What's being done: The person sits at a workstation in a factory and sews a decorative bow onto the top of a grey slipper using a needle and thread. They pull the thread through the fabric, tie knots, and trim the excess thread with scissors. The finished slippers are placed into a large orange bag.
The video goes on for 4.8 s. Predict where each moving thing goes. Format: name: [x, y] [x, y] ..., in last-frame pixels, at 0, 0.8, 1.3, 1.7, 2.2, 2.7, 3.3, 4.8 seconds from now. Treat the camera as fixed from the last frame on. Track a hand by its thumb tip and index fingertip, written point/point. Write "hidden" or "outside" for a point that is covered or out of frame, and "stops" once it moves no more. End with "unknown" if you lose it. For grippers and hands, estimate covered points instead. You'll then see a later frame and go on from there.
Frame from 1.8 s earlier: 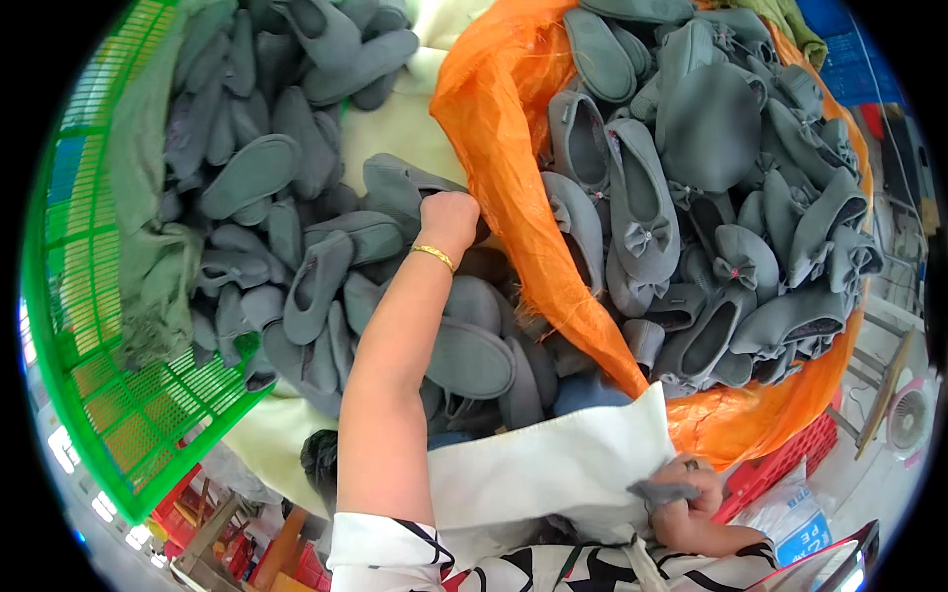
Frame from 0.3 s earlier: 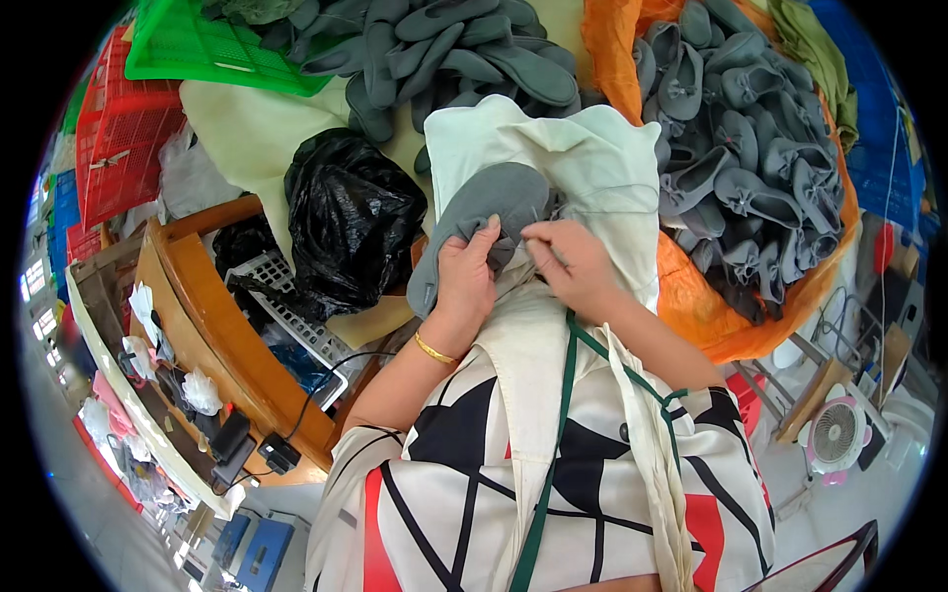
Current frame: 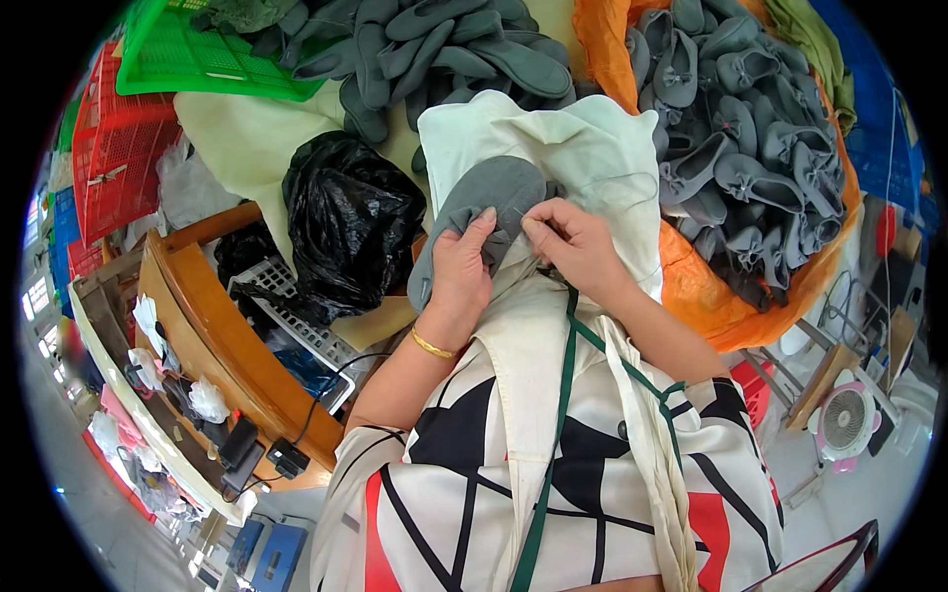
grey slipper: [467, 210] [468, 210] [469, 210] [468, 209] [466, 209] [464, 218] [466, 222] [531, 213]
grey fabric bow: [483, 231] [484, 232] [484, 233] [482, 232] [478, 229] [484, 234] [484, 228] [509, 233]
sewing needle with thread: [523, 219] [509, 221] [510, 220] [511, 225] [505, 223] [509, 204] [555, 166] [761, 252]
left hand: [490, 213]/[490, 204] [491, 215]/[487, 209] [490, 217]/[489, 214] [490, 214]/[489, 211] [486, 209]/[486, 209] [501, 224]/[505, 214] [504, 217]/[516, 224] [503, 243]/[494, 241]
right hand: [528, 230]/[527, 225] [527, 235]/[523, 233] [521, 231]/[522, 230] [524, 234]/[520, 226] [516, 232]/[517, 223] [518, 213]/[519, 206] [560, 159]/[557, 172] [783, 253]/[777, 258]

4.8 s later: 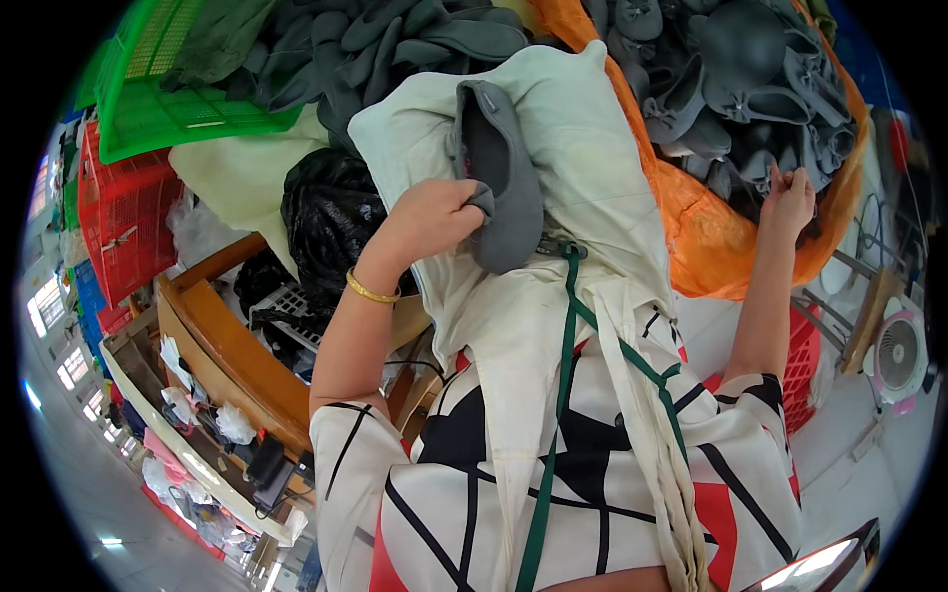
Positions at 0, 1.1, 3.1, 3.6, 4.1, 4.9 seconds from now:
grey fabric bow: [481, 200] [482, 212] [509, 202] [509, 199] [503, 200] [506, 206]
sewing needle with thread: [776, 172] [531, 211] hidden hidden hidden [521, 212]
left hand: [475, 211]/[469, 213] [485, 221]/[498, 218] [502, 210]/[509, 209] [501, 208]/[510, 206] [490, 208]/[499, 206] [490, 208]/[504, 208]
right hand: [800, 168]/[795, 175] [550, 214]/[544, 200] unknown

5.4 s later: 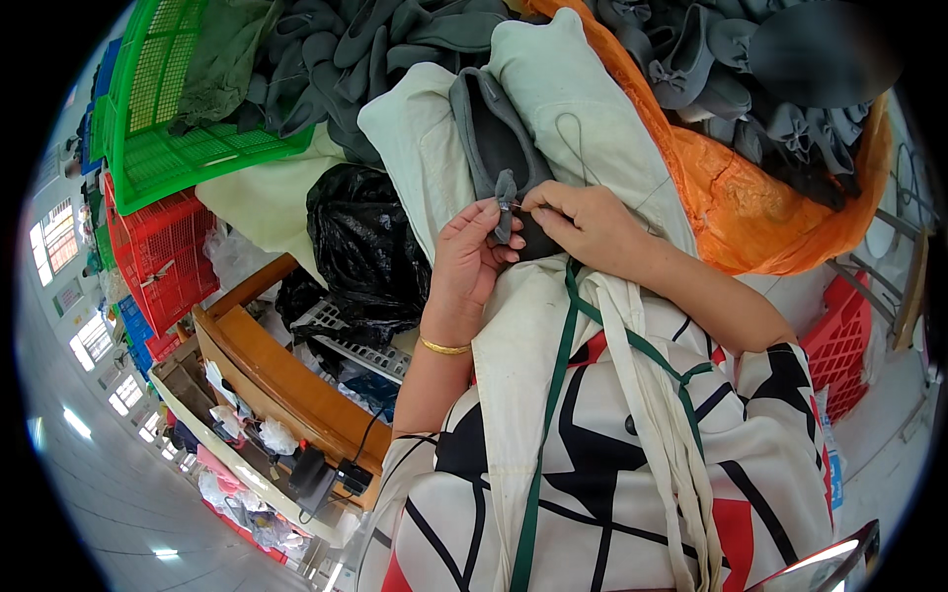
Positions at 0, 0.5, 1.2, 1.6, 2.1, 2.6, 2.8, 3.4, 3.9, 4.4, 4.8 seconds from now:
grey fabric bow: [505, 201] [515, 204] [540, 208] [542, 206] [536, 229] [552, 232] [552, 230] [516, 243] [533, 249] stops
sewing needle with thread: [517, 206] [536, 211] [539, 219] [531, 215] [526, 219] [759, 130] [901, 153] [730, 95] [531, 233] stops
left hand: [486, 207]/[505, 204] [495, 209]/[504, 201] [525, 218]/[528, 207] [537, 223]/[537, 214] [540, 230]/[537, 214] [543, 245]/[541, 230] [543, 240]/[540, 228] [511, 251]/[510, 234] [519, 261]/[520, 251] stops
right hand: [544, 215]/[535, 206] [547, 218]/[538, 214] [542, 218]/[545, 219] [529, 214]/[525, 192] [538, 229]/[540, 220] [787, 114]/[780, 138] unknown

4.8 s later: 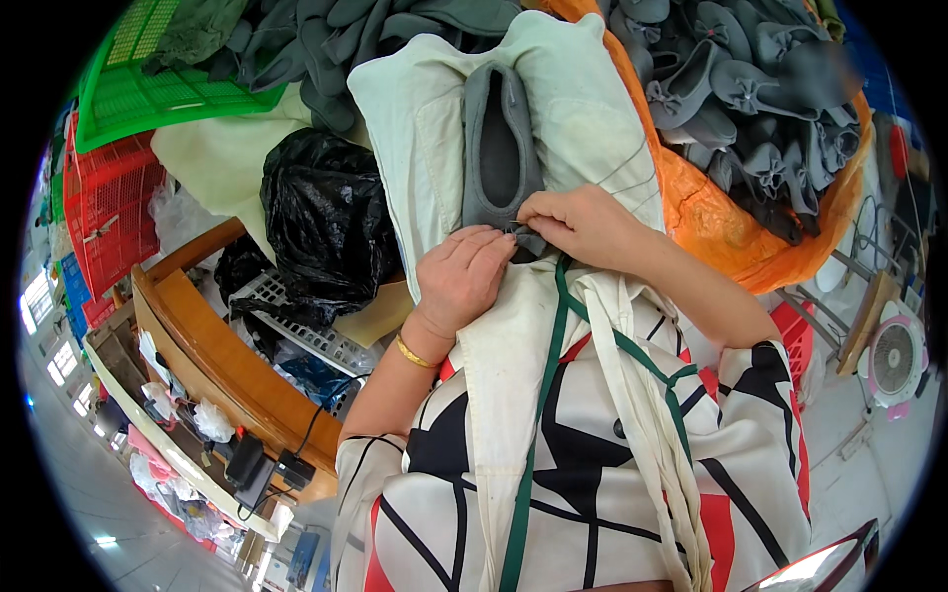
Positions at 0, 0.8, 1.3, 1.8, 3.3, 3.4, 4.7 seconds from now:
grey fabric bow: [523, 238] [520, 242] [522, 246] [520, 238] [508, 239] [509, 239] [502, 252]
sewing needle with thread: [515, 222] [511, 219] [488, 224] [516, 157] [514, 239] [515, 239] [501, 230]
right hand: [536, 224]/[529, 217] [521, 222]/[524, 210] [503, 221]/[502, 213] [526, 135]/[520, 153] [541, 249]/[537, 242] [541, 250]/[538, 243] [506, 235]/[514, 235]

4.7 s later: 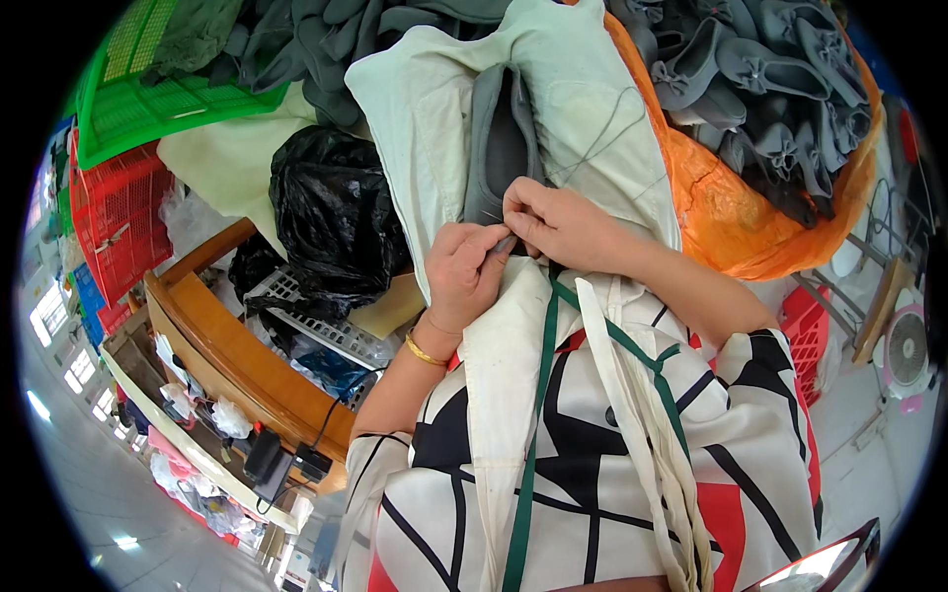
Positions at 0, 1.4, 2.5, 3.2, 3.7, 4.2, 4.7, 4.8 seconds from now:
grey slipper: [501, 154] [501, 164] [498, 158] [496, 152] [392, 203] [429, 179] stops
grey fabric bow: [507, 241] [507, 227] [519, 230] [514, 218] [357, 192] [402, 146] [416, 151] [419, 153]
sewing needle with thread: [505, 219] hidden [509, 151] [499, 143] [635, 87] [460, 82] [427, 109] [425, 110]
left hand: [507, 244]/[506, 231] [497, 242]/[498, 223] [500, 234]/[504, 220] [492, 241]/[455, 222] [323, 160]/[348, 134] [404, 163]/[377, 159] [416, 173]/[394, 162] [416, 174]/[398, 161]
right hand: [510, 224]/[519, 224] [737, 17]/[736, 9] [514, 163]/[536, 168] [504, 161]/[529, 165] [640, 95]/[651, 96] [483, 116]/[474, 78] [439, 155]/[426, 133] [438, 157]/[432, 134]

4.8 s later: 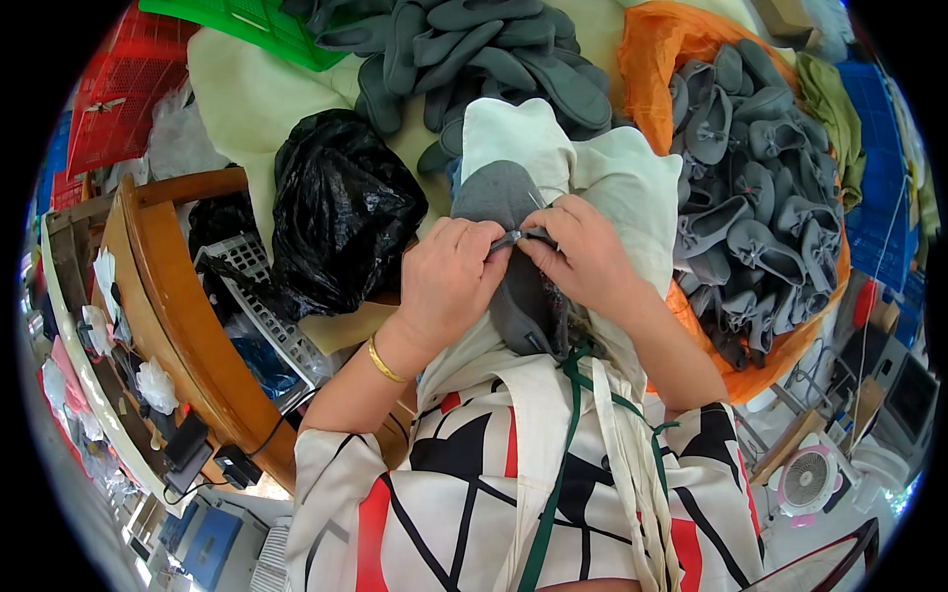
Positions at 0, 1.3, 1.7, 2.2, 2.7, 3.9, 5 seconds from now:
grey fabric bow: [514, 237] [504, 220] [506, 219] [504, 227] [514, 222] [492, 224] [486, 224]
sewing needle with thread: [538, 201] [547, 235] [574, 195] [571, 266] [668, 298] [518, 236] [502, 226]
left hand: [500, 252]/[497, 236] [487, 207]/[479, 217] [490, 206]/[481, 215] [492, 209]/[481, 218] [499, 215]/[488, 215] [498, 219]/[491, 214] [493, 212]/[491, 220]
right hand: [527, 248]/[534, 227] [555, 255]/[554, 241] [581, 197]/[589, 209] [637, 233]/[632, 272] [673, 302]/[669, 303] [535, 258]/[531, 248] [517, 247]/[520, 238]

